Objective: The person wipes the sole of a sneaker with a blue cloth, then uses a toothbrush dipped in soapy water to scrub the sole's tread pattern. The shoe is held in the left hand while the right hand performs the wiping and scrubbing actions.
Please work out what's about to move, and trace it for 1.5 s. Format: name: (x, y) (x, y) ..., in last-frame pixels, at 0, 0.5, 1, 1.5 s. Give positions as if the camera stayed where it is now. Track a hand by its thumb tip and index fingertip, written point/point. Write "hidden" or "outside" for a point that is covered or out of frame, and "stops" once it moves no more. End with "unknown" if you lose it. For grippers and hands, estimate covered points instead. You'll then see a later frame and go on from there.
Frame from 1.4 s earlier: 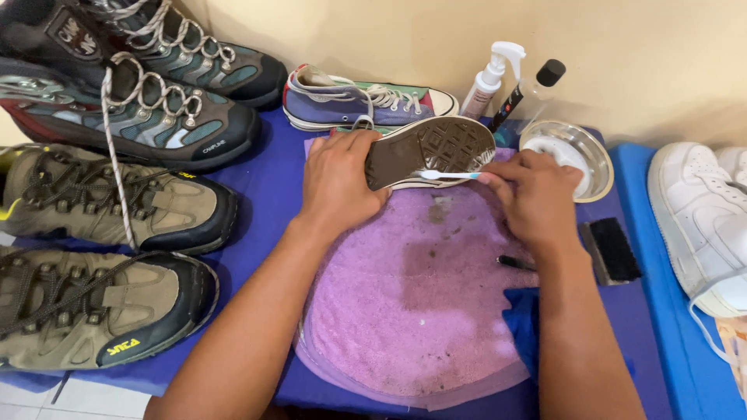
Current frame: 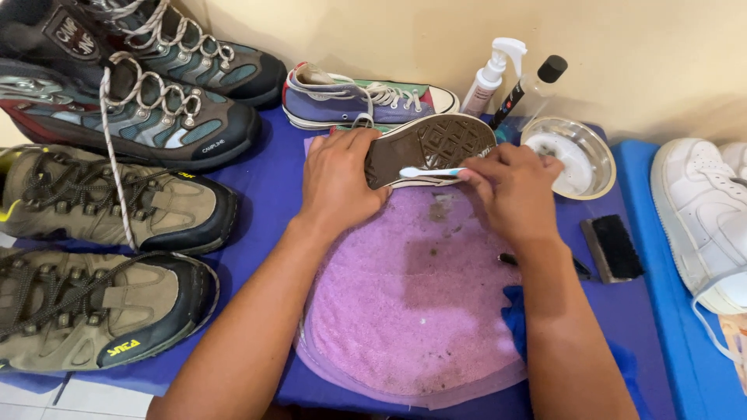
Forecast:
white and teal toothbrush: (441, 173) (451, 178) (442, 179) (458, 244)
right hand: (461, 173)/(462, 166) (475, 177)/(474, 170) (463, 178)/(463, 173) (481, 237)/(494, 247)

